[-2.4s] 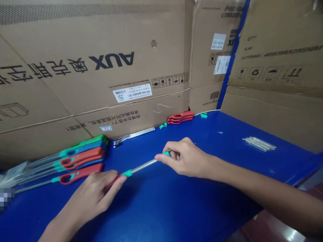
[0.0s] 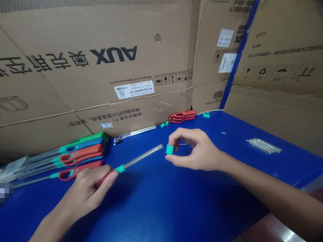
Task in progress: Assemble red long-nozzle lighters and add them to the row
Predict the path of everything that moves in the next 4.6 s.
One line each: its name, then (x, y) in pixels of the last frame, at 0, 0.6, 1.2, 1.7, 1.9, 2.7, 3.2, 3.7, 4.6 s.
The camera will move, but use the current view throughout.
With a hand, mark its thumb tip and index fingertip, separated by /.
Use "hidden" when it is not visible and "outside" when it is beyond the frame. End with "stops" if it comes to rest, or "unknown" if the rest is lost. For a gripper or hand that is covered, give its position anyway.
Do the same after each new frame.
red long-nozzle lighter: (114, 172) (114, 172) (116, 173) (117, 172) (118, 172) (119, 173) (60, 152) (65, 174) (87, 201)
small green plastic cap: (170, 149) (171, 149) (174, 144) (172, 148) (172, 145) (173, 145) (164, 165) (159, 176) (159, 176)
left hand: (112, 173)/(99, 190) (113, 173)/(100, 190) (115, 174)/(103, 191) (116, 174)/(103, 191) (118, 173)/(104, 191) (119, 174)/(105, 191) (42, 145)/(55, 155) (54, 176)/(56, 177) (116, 193)/(106, 175)
right hand: (169, 157)/(173, 150) (170, 155)/(176, 152) (165, 149)/(178, 147) (166, 145)/(177, 145) (161, 154)/(175, 146) (168, 137)/(177, 143) (159, 170)/(160, 166) (91, 181)/(89, 170) (132, 175)/(144, 187)

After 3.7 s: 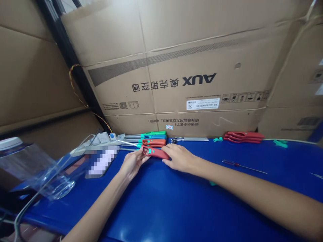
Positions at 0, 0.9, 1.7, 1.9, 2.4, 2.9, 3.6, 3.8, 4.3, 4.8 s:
red long-nozzle lighter: (147, 150) (170, 172) (184, 192) (185, 188) (185, 190) (182, 190) (182, 190) (182, 190) (182, 190) (179, 193)
tiny metal screw: hidden hidden hidden hidden hidden hidden (312, 170) (308, 168) (278, 151) (218, 188)
left hand: (144, 149)/(146, 150) (188, 176)/(184, 160) (207, 204)/(209, 193) (209, 198)/(207, 191) (209, 200)/(205, 193) (209, 199)/(208, 189) (210, 198)/(209, 189) (210, 198)/(208, 189) (204, 199)/(205, 193) (212, 203)/(207, 197)
right hand: (164, 161)/(162, 153) (210, 168)/(211, 183) outside outside/(322, 176) (315, 175)/(322, 177) outside (309, 168)/(309, 168) (299, 164)/(300, 165) (274, 148)/(273, 151) (222, 189)/(218, 192)

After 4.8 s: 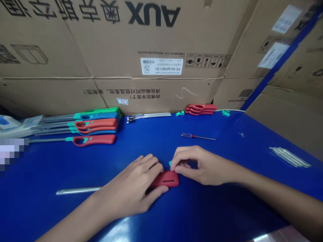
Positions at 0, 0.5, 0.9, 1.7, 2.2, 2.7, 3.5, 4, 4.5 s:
tiny metal screw: (173, 171) (174, 177) (175, 179) (176, 178) (174, 176) (174, 174) (174, 175) (174, 175) (176, 179)
right hand: (177, 171)/(173, 175) (178, 177)/(174, 182) (179, 178)/(176, 183) (182, 180)/(178, 186) (177, 181)/(176, 183) (176, 180)/(177, 182) (173, 177)/(179, 179) (177, 177)/(179, 182) (183, 182)/(184, 188)

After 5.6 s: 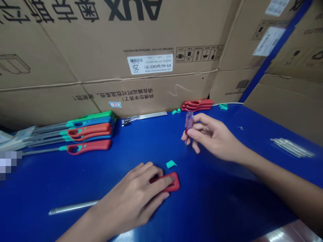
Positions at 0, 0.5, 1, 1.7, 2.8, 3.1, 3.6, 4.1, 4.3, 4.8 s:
purple-handled screwdriver: (188, 131) (178, 154) (182, 159) (176, 168) (179, 167) (179, 167) (176, 171) (175, 166) (178, 169) (171, 167)
left hand: (166, 192)/(177, 180) (166, 193)/(175, 184) (165, 193)/(175, 183) (166, 193)/(173, 186) (165, 193)/(174, 185) (166, 194)/(175, 184) (165, 193)/(174, 184) (167, 193)/(174, 183) (167, 192)/(173, 186) (166, 193)/(176, 182)
right hand: (185, 133)/(188, 132) (179, 158)/(181, 153) (175, 167)/(173, 157) (171, 178)/(173, 181) (172, 179)/(176, 175) (176, 176)/(172, 179) (172, 181)/(177, 179) (174, 175)/(173, 179) (170, 176)/(181, 178) (174, 177)/(174, 183)

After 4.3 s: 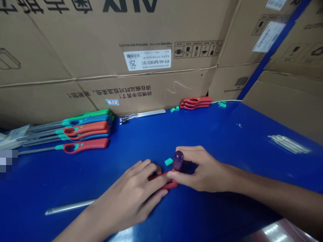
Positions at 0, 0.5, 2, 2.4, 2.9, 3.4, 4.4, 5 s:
small green plastic cap: (169, 161) (169, 161) (169, 161) (170, 160) (171, 159) (172, 157) (171, 130) (171, 113)
purple-handled screwdriver: (177, 166) (169, 165) (169, 161) (145, 145) (145, 145) (123, 147) (140, 147) (178, 146)
left hand: (165, 189)/(172, 183) (164, 190)/(175, 179) (164, 189)/(168, 185) (164, 189)/(174, 180) (147, 161)/(152, 148) (136, 153)/(139, 156) (133, 156)/(137, 158) (159, 182)/(163, 172)
right hand: (169, 173)/(179, 175) (172, 174)/(172, 180) (167, 179)/(180, 177) (167, 170)/(167, 167) (173, 159)/(168, 159) (173, 159)/(167, 157) (179, 139)/(178, 132) (184, 135)/(181, 126)

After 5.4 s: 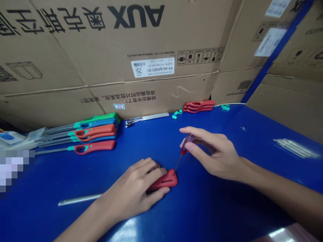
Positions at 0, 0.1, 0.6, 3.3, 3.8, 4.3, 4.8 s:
red long-nozzle lighter: (131, 189) (131, 190) (128, 183) (129, 187) stops
purple-handled screwdriver: (183, 152) (182, 153) (161, 152) hidden hidden hidden hidden
left hand: (167, 188)/(169, 177) (167, 188)/(169, 177) (161, 183)/(162, 172) (178, 165)/(172, 164) (176, 164)/(174, 161) (175, 165)/(173, 160) (176, 165)/(174, 164)
right hand: (188, 146)/(178, 132) (187, 148)/(175, 132) (161, 155)/(166, 154) unknown

